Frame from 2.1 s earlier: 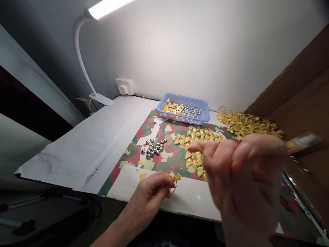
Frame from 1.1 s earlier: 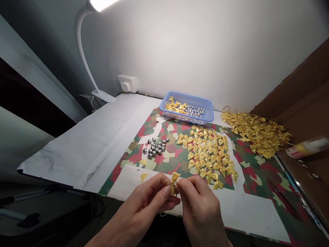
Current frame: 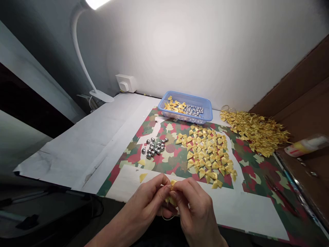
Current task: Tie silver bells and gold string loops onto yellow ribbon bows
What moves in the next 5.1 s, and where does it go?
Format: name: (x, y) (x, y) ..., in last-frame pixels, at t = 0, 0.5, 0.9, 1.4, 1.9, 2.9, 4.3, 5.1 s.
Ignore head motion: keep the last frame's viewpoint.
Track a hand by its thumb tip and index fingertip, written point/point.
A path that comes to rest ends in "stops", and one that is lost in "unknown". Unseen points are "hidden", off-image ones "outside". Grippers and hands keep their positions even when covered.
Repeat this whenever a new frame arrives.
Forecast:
yellow ribbon bow with silver bell and gold loop: (172, 191) (175, 188) (174, 189) (173, 193) (174, 188) (176, 180) (180, 196) (172, 196)
left hand: (175, 182)/(169, 197) (177, 185)/(172, 199) (170, 181)/(169, 192) (165, 178)/(168, 191) (167, 182)/(158, 202) (169, 178)/(166, 174) (179, 196)/(173, 207) (175, 195)/(168, 204)
right hand: (179, 192)/(173, 200) (186, 175)/(182, 184) (203, 165)/(203, 168) (187, 177)/(183, 182) (179, 184)/(181, 198) (193, 176)/(188, 179) (202, 181)/(191, 186) (262, 169)/(262, 169)

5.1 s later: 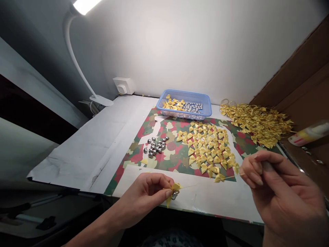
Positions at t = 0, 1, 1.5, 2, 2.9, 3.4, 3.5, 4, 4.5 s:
yellow ribbon bow with silver bell and gold loop: (174, 191) (182, 201) (181, 189) (190, 197) (188, 202) (188, 205) (187, 198) (185, 194) (184, 194)
sewing needle with thread: (242, 174) (251, 176) (255, 181) (259, 186) (204, 185) (201, 185) hidden hidden hidden
left hand: (176, 191)/(170, 200) (181, 186)/(184, 195) (178, 190)/(179, 186) (188, 204)/(190, 204) (189, 207)/(189, 206) (188, 201)/(192, 205) (185, 198)/(191, 204) (186, 196)/(184, 193) (187, 197)/(183, 193)
right hand: (260, 160)/(259, 160) (267, 163)/(268, 159) (289, 183)/(288, 178) (276, 179)/(274, 173) (200, 203)/(194, 210) (202, 201)/(200, 211) (203, 204)/(193, 206) (198, 205)/(188, 204) (196, 206)/(187, 201)

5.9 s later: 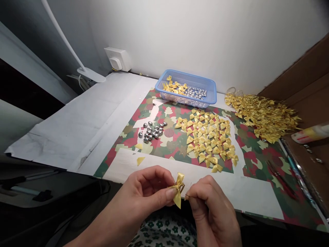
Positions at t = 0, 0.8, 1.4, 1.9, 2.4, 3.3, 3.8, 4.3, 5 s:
left hand: (182, 187)/(175, 187) (179, 190)/(177, 192) (177, 191)/(176, 191) (178, 191)/(177, 192) (182, 191)/(180, 194) (181, 189)/(177, 187) (181, 188)/(176, 189) (182, 192)/(177, 193) (180, 188)/(180, 181)
right hand: (192, 194)/(186, 207) (195, 200)/(181, 194) (197, 196)/(184, 193) (200, 195)/(187, 195) (186, 202)/(181, 201) (190, 202)/(185, 203) (188, 201)/(183, 205) (187, 199)/(183, 198) (193, 188)/(186, 185)

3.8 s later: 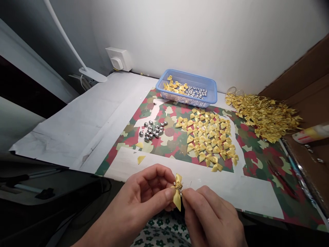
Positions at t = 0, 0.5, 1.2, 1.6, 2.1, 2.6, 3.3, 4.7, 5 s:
left hand: (181, 186)/(176, 186) (182, 189)/(177, 191) (180, 186)/(181, 179) (183, 181)/(182, 180) (181, 181)/(181, 181) (178, 181)/(181, 180) (181, 182)/(181, 179) (182, 191)/(182, 196) (185, 192)/(179, 191)
right hand: (188, 199)/(183, 202) (187, 197)/(183, 195) (193, 186)/(186, 183) (191, 193)/(182, 192) (190, 197)/(184, 198) (188, 195)/(182, 196) (189, 196)/(183, 197) (191, 189)/(183, 195) (186, 194)/(180, 194)

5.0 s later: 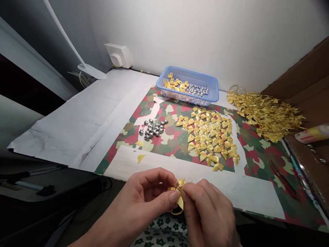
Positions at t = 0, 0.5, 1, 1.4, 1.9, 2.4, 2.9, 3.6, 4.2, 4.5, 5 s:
left hand: (186, 192)/(180, 191) (183, 187)/(183, 195) (181, 181)/(181, 191) (185, 184)/(181, 192) (185, 182)/(182, 190) (184, 181)/(181, 190) (186, 193)/(180, 195) (187, 194)/(180, 194) (186, 187)/(181, 196) (183, 190)/(184, 186) (181, 198)/(181, 198)
right hand: (187, 194)/(181, 194) (189, 196)/(181, 195) (189, 197)/(182, 196) (189, 196)/(182, 193) (190, 196)/(183, 193) (187, 193)/(183, 188) (193, 192)/(186, 196) (194, 193)/(186, 195) (191, 191)/(182, 201) (190, 187)/(185, 200) (191, 193)/(184, 198)

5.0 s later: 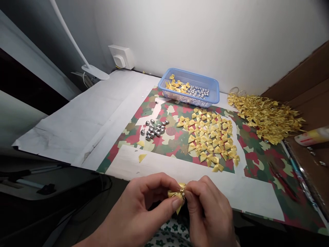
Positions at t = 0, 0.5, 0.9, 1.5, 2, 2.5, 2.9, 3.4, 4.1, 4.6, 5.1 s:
yellow ribbon bow with silver bell and gold loop: (179, 195) (180, 198) (180, 190) (188, 201) (184, 197) (182, 201) (184, 199) (184, 201) (183, 198) (184, 189) (183, 192)
sewing needle with thread: hidden hidden hidden (251, 169) (195, 175) (196, 179) (196, 178) (195, 176) (197, 176) (198, 177) (195, 173)
left hand: (182, 197)/(181, 197) (180, 196)/(179, 204) (175, 195)/(177, 200) (181, 203)/(184, 205) (182, 201)/(182, 206) (180, 197)/(185, 198) (184, 195)/(181, 209) (186, 192)/(183, 208) (184, 191)/(181, 209) (171, 194)/(184, 195) (188, 191)/(186, 196)
right hand: (191, 192)/(184, 197) (191, 194)/(184, 204) (222, 187)/(214, 203) (285, 151)/(291, 152) (189, 199)/(186, 206) (191, 194)/(186, 210) (191, 193)/(185, 208) (191, 189)/(186, 206) (193, 189)/(188, 194) (193, 196)/(182, 196) (195, 186)/(187, 196)

